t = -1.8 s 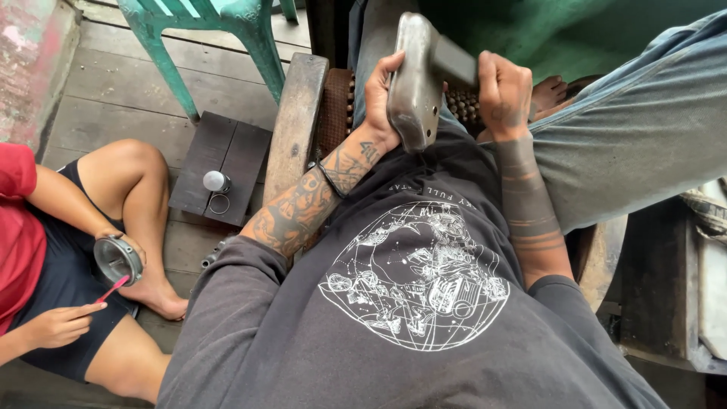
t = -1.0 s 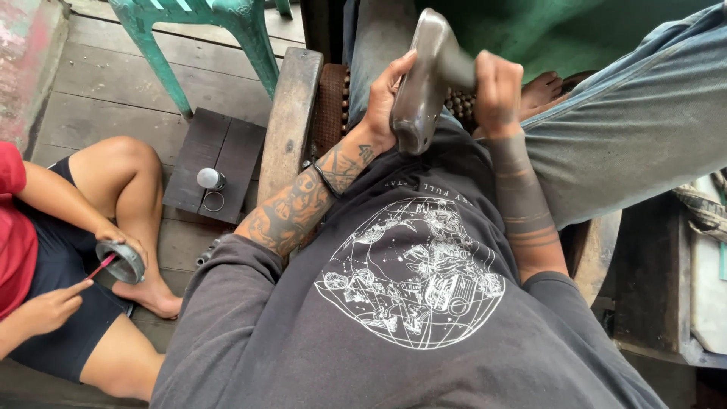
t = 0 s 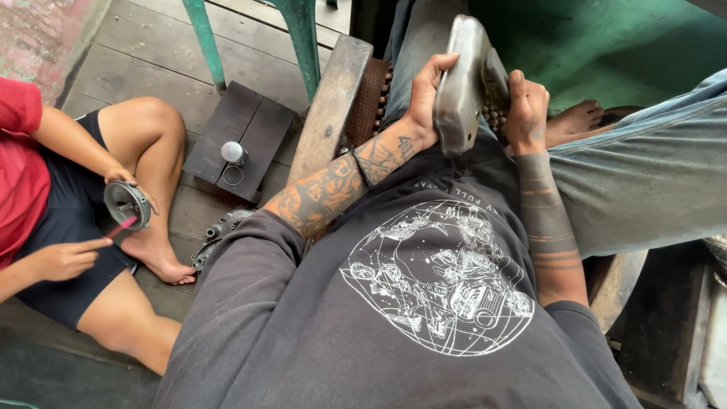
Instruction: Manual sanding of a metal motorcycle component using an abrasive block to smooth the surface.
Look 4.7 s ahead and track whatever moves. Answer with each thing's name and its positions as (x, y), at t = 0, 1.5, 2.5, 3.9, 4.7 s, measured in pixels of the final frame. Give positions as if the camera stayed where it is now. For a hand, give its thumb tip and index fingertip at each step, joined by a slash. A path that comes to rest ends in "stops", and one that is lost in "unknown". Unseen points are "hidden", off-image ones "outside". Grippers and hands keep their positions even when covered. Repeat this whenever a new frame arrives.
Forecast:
gray-handled wire brush: (498, 77) (492, 78) (486, 86) (491, 78) (486, 109)
left hand: (457, 54)/(484, 68) (451, 47)/(476, 62) (436, 44)/(469, 60) (457, 53)/(473, 73) (474, 60)/(482, 90)

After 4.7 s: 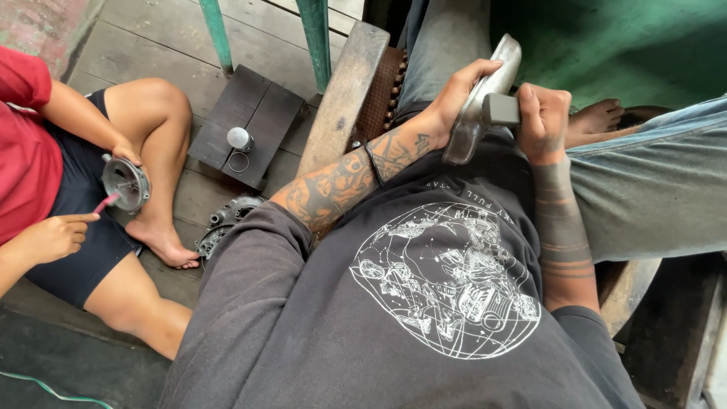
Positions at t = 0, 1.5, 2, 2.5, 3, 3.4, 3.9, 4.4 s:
metal motorcycle cover: (482, 98) (472, 99) (475, 108) (475, 112) (474, 109) (474, 103) (480, 117) (479, 112)
gray-handled wire brush: (505, 110) (496, 106) (497, 109) (500, 110) (506, 89) (505, 84) (494, 110) (490, 99)
left hand: (498, 59)/(504, 90) (479, 57)/(493, 79) (482, 69)/(493, 92) (481, 73)/(491, 97) (478, 71)/(493, 94) (477, 65)/(492, 87) (491, 73)/(505, 92) (488, 67)/(505, 81)
right hand: (535, 78)/(543, 112) (518, 92)/(527, 123) (519, 94)/(527, 123) (520, 92)/(522, 122) (525, 82)/(534, 110) (524, 78)/(534, 106) (522, 80)/(528, 104) (522, 81)/(523, 100)

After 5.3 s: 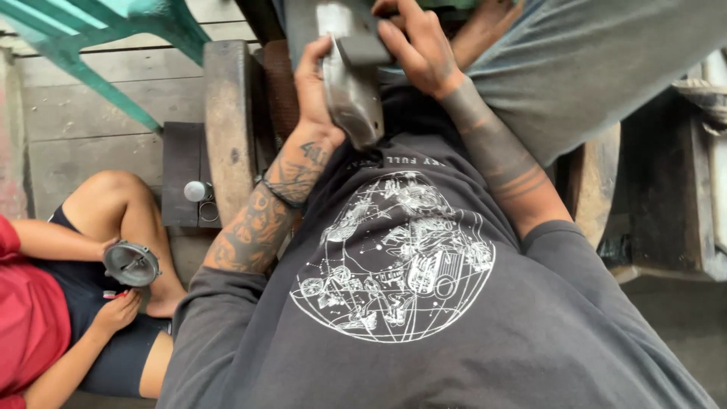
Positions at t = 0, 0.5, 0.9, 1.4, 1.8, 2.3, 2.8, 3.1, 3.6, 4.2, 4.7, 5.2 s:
metal motorcycle cover: (349, 75) (352, 76) (348, 71) (351, 68) (347, 67) (344, 79) (342, 72) (341, 73) (349, 77) (348, 86) (363, 101) (373, 109)
gray-handled wire brush: (367, 50) (373, 20) (380, 55) (381, 14) (373, 39) (368, 39) (369, 90) (370, 88) (382, 35) (384, 44) (407, 25) (404, 28)
left hand: (331, 38)/(358, 34) (337, 37)/(362, 45) (337, 34)/(366, 43) (333, 32)/(368, 37) (332, 32)/(367, 41) (326, 27)/(354, 46) (339, 31)/(349, 41) (332, 23)/(359, 44) (330, 23)/(367, 47) (332, 21)/(360, 51) (373, 70)/(383, 69) (392, 86)/(389, 81)
right hand: (383, 28)/(380, 19) (390, 14)/outside (389, 26)/(381, 3) (398, 6)/(393, 3) (390, 23)/(389, 19) (381, 30)/(392, 40) (374, 58)/(384, 64) (375, 52)/(387, 64) (397, 15)/(413, 42) (398, 14)/(411, 43) (412, 3)/(423, 37) (411, 2)/(410, 33)

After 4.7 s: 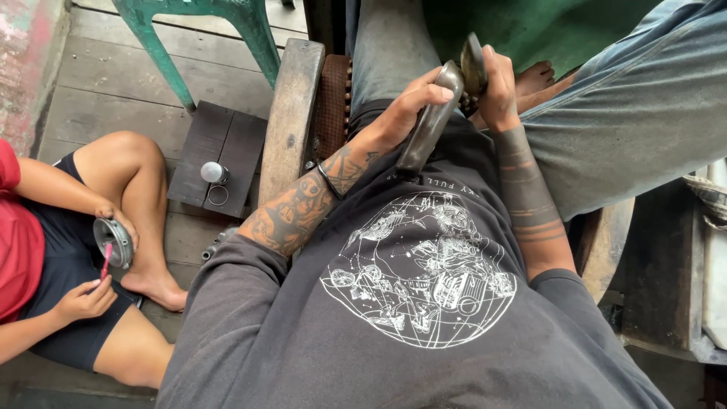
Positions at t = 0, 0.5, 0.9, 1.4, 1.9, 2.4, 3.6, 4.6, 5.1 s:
metal motorcycle cover: (431, 118) (435, 128) (441, 129) (421, 94) (414, 95) (399, 68) (369, 52) (408, 50) (424, 53)
gray-handled wire brush: (474, 66) (474, 67) (489, 77) (450, 86) (455, 80) (441, 88) (459, 55) (457, 119) (479, 122)
left hand: (449, 93)/(454, 95) (460, 111)/(454, 107) (468, 131)/(465, 104) (417, 57)/(419, 46) (383, 34)/(427, 53) (356, 26)/(396, 22) (304, 29)/(346, 5) (397, 38)/(400, 10) (410, 45)/(405, 27)
right hand: (484, 48)/(483, 79) (488, 46)/(476, 73) (501, 53)/(476, 73) (469, 63)/(459, 83) (472, 66)/(461, 80) (454, 75)/(446, 86) (481, 47)/(482, 73) (424, 136)/(454, 86) (434, 139)/(459, 68)

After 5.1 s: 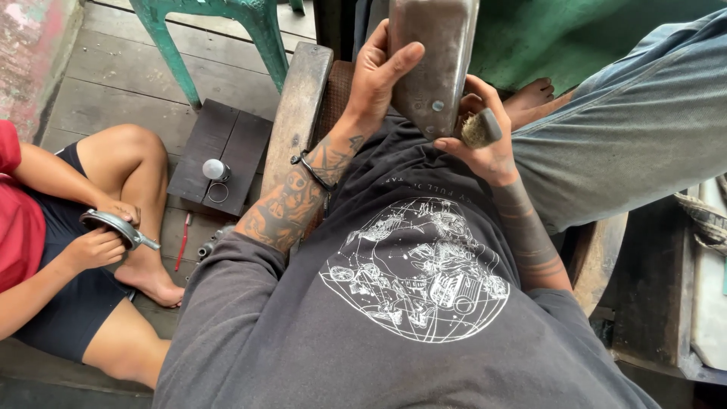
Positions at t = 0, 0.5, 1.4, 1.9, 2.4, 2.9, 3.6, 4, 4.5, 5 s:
metal motorcycle cover: (432, 59) (430, 61) (402, 57) (397, 49) (406, 59) (406, 61) (374, 30) (381, 19) (403, 26) (429, 46)
gray-handled wire brush: (482, 128) (452, 159) (537, 72) (460, 80) (437, 76) (440, 76) (445, 104) (455, 89) (488, 79) (452, 102)
left hand: (419, 50)/(414, 33) (454, 103)/(458, 46) (341, 17)/(426, 10) (350, 22)/(424, 16) (365, 35)/(433, 30) (371, 29)/(433, 31) (322, 8)/outside (341, 12)/(357, 14) (369, 22)/(373, 51) (394, 30)/(393, 58)
right hand: (437, 142)/(464, 75) (429, 153)/(446, 112) (490, 104)/(505, 84) (463, 138)/(475, 83) (449, 128)/(454, 86) (458, 129)/(462, 89) (459, 155)/(454, 122) (468, 137)/(471, 105) (480, 114)/(487, 97) (459, 118)/(475, 106)

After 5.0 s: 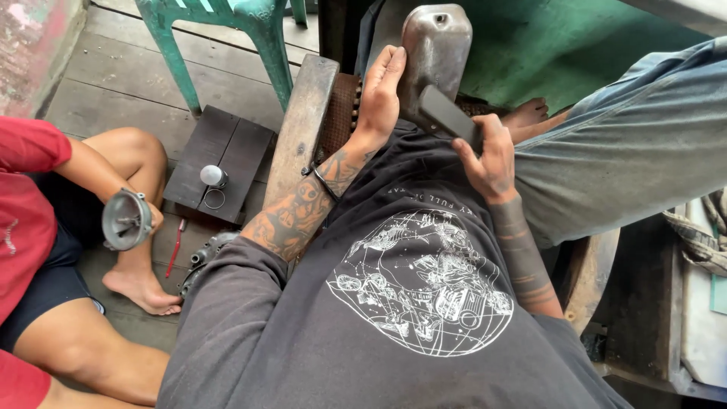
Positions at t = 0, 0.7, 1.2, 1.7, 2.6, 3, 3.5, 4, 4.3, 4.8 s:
metal motorcycle cover: (434, 66) (429, 67) (436, 74) (455, 102) (404, 78) (400, 75) (407, 80) (412, 82) (415, 86) (414, 88)
gray-handled wire brush: (452, 119) (463, 96) (516, 91) (504, 114) (459, 96) (445, 107) (451, 100) (441, 112) (442, 117) (450, 101)
left hand: (401, 50)/(399, 76) (399, 48)/(401, 74) (407, 49)/(431, 46) (424, 73)/(466, 78) (350, 43)/(403, 40) (356, 31)/(411, 38) (370, 29)/(427, 43) (372, 30)/(428, 47) (378, 33)/(430, 49) (385, 35)/(432, 53)
right hand: (459, 135)/(474, 124) (462, 128)/(472, 122) (483, 126)/(487, 112) (467, 144)/(486, 154) (464, 140)/(468, 109) (453, 143)/(463, 108) (457, 140)/(467, 106) (455, 143)/(464, 110) (453, 145)/(462, 111) (457, 139)/(468, 106)

